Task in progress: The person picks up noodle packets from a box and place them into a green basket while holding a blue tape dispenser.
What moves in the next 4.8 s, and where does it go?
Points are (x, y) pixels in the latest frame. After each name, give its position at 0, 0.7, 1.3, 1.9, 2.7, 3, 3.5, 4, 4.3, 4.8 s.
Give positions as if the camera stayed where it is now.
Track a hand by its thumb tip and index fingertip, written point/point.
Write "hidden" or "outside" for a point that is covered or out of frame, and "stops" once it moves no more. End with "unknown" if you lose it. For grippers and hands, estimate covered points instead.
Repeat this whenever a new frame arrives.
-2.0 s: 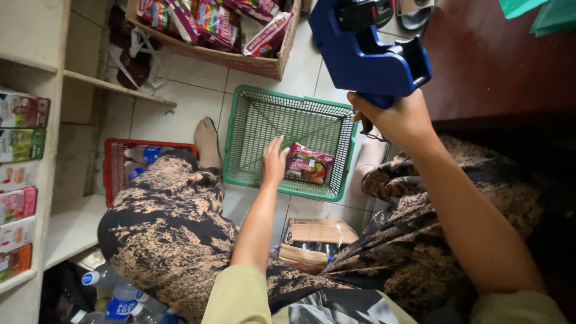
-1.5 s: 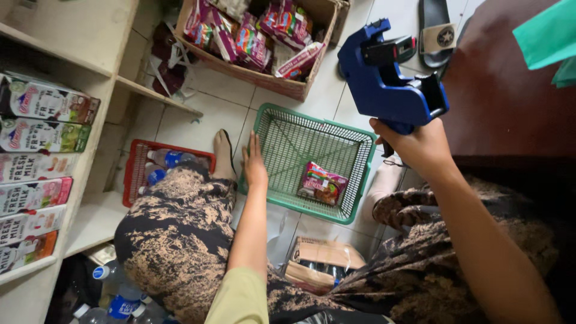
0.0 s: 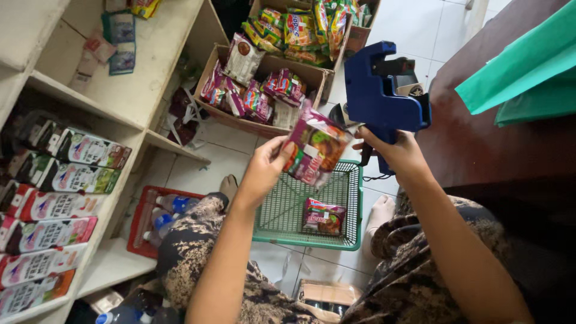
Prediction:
blue price label gun (tape dispenser): (385, 99) (374, 98) (388, 100) (385, 99) (346, 137) (331, 144) (334, 138) (364, 121) (363, 110) (370, 99)
purple Indomie noodle packet: (315, 146) (324, 153) (330, 155) (322, 150) (275, 118) (272, 115) (275, 118) (321, 198) (321, 210) (321, 210)
left hand: (292, 145)/(299, 140) (307, 149)/(312, 143) (311, 150)/(311, 134) (297, 138)/(298, 137) (250, 118)/(259, 115) (249, 117)/(258, 115) (254, 116)/(261, 114) (307, 184)/(306, 186) (304, 168)/(297, 161) (254, 113)/(244, 91)
right hand: (363, 134)/(363, 131) (357, 139)/(360, 129) (364, 140)/(369, 130) (363, 141)/(367, 131) (339, 167)/(344, 162) (322, 175)/(326, 169) (331, 170)/(331, 163) (351, 152)/(358, 145) (352, 147)/(359, 140) (357, 133)/(363, 126)

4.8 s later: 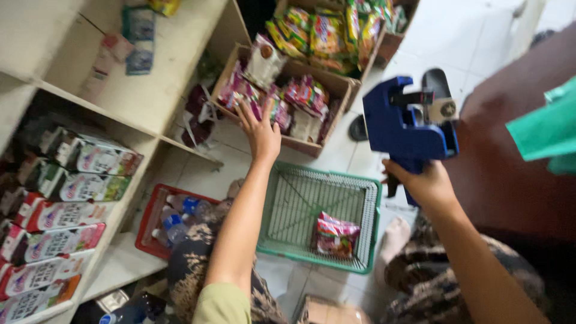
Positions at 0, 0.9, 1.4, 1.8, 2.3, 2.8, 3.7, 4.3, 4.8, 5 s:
blue price label gun (tape dispenser): (405, 129) (414, 123) (422, 124) (427, 124) (454, 122) (453, 118) (436, 124) (430, 141) (430, 134) (422, 142)
cardboard box of purple noodle packets: (284, 99) (284, 99) (284, 99) (284, 99) (280, 102) (287, 109) (295, 124) stops
purple Indomie noodle packet: (306, 94) (291, 122) (342, 157) (362, 158) (384, 140) (383, 141) (367, 148) (354, 177) (344, 173) (322, 149)
left hand: (278, 123)/(271, 99) (283, 137)/(252, 104) (331, 167)/(327, 151) (345, 162)/(344, 148) (299, 146)/(306, 136) (324, 154)/(328, 154) (315, 142)/(315, 131) (319, 154)/(326, 149) (306, 148)/(312, 152) (289, 139)/(296, 142)
right hand: (387, 163)/(393, 156) (387, 156)/(390, 154) (396, 153)/(389, 151) (399, 156)/(395, 150) (422, 143)/(416, 136) (419, 145)/(415, 136) (403, 152)/(398, 144) (395, 174)/(390, 163) (394, 169)/(392, 161) (389, 180)/(388, 175)

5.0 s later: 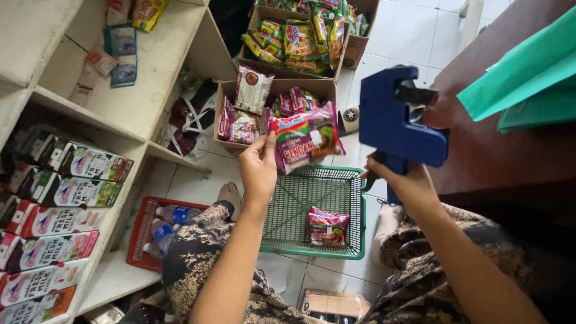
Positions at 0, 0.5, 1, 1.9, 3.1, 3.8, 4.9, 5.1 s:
blue price label gun (tape dispenser): (399, 124) (349, 151) (348, 150) (376, 130) (388, 109) (388, 106) (388, 106) (393, 105)
purple Indomie noodle packet: (306, 137) (296, 124) (297, 131) (324, 190) (328, 197) stops
purple Indomie noodle packet: (270, 113) (270, 113) (270, 113) (270, 113) (278, 112) (323, 151) (326, 156) (327, 155)
left hand: (274, 135)/(280, 137) (263, 131)/(272, 132) (263, 132)/(272, 133) (310, 188)/(305, 177) (269, 122)/(259, 109) (298, 144)/(297, 137) (292, 139)/(298, 138) (290, 137)/(298, 137)
right hand: (372, 164)/(371, 160) (340, 182)/(346, 170) (341, 180)/(347, 169) (360, 168)/(368, 162) (371, 146)/(374, 146) (362, 156)/(365, 140) (361, 161)/(367, 141) (365, 156)/(369, 141)

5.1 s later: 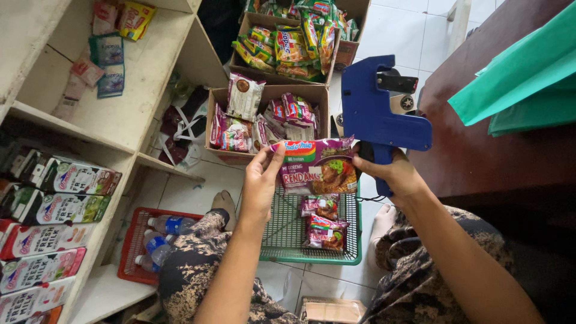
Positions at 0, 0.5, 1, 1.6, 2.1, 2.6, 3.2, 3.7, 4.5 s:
blue price label gun (tape dispenser): (383, 112) (390, 109) (393, 110) (396, 108) (365, 148) (337, 160) (369, 139) (396, 121) (388, 106)
purple Indomie noodle packet: (317, 166) (315, 162) (318, 158) (318, 156) (288, 145) (282, 138) (310, 181) (331, 197) (331, 197)
left hand: (280, 147)/(288, 146) (265, 145)/(269, 155) (283, 156)/(280, 155) (275, 152)/(270, 158) (256, 143)/(254, 151) (254, 143)/(251, 150) (290, 173)/(285, 179) (296, 180)/(293, 171) (289, 118)/(289, 110)
right hand: (356, 164)/(360, 148) (359, 158)/(364, 146) (363, 154)/(367, 143) (360, 158)/(367, 145) (351, 187)/(355, 175) (332, 193)/(336, 186) (354, 176)/(364, 161) (376, 161)/(384, 152) (372, 141)/(378, 140)

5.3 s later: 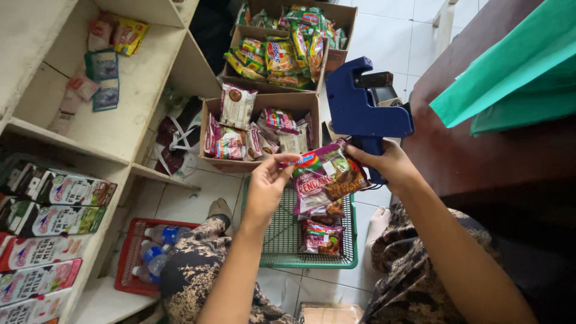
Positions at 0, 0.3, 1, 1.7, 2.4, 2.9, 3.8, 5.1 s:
blue price label gun (tape dispenser): (366, 108) (379, 106) (378, 105) (382, 105) (375, 111) (363, 127) (361, 140) (361, 138)
purple Indomie noodle packet: (326, 176) (323, 166) (314, 167) (307, 161) (303, 159) (278, 136) (274, 134) (320, 202)
left hand: (294, 167)/(298, 158) (288, 163)/(282, 142) (276, 155)/(281, 150) (278, 163)/(280, 160) (274, 161)/(275, 157) (250, 149)/(253, 147) (250, 147)/(254, 145) (303, 203)/(299, 199)
right hand: (353, 148)/(354, 140) (354, 150)/(355, 143) (355, 147)/(358, 138) (357, 145)/(357, 141) (348, 160)/(352, 149) (347, 168)/(346, 163) (345, 175)/(347, 169) (351, 171)/(359, 164)

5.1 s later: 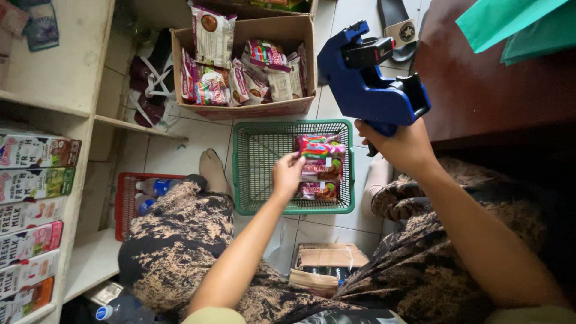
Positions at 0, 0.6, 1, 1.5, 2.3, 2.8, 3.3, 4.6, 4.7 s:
blue price label gun (tape dispenser): (371, 81) (391, 34) (382, 38) (386, 34) (363, 43) (372, 39) (377, 37) (332, 99) (331, 103)
purple Indomie noodle packet: (266, 55) (266, 55) (267, 55) (257, 44) (299, 107) (299, 101) (300, 99) (246, 72) (247, 73)
left hand: (304, 159)/(299, 154) (270, 84)/(260, 72) (275, 67)/(263, 63) (246, 66)/(214, 28) (276, 109)/(274, 88) (259, 98)/(264, 96) (259, 99)/(265, 95) (228, 92)/(236, 93) (227, 93)/(235, 94)
right hand: (357, 123)/(367, 114) (371, 84)/(375, 80) (363, 85)/(368, 85) (364, 82)/(366, 83) (343, 99)/(347, 95) (352, 93)/(352, 88) (357, 90)/(355, 85) (326, 139)/(330, 130) (326, 140)/(332, 130)

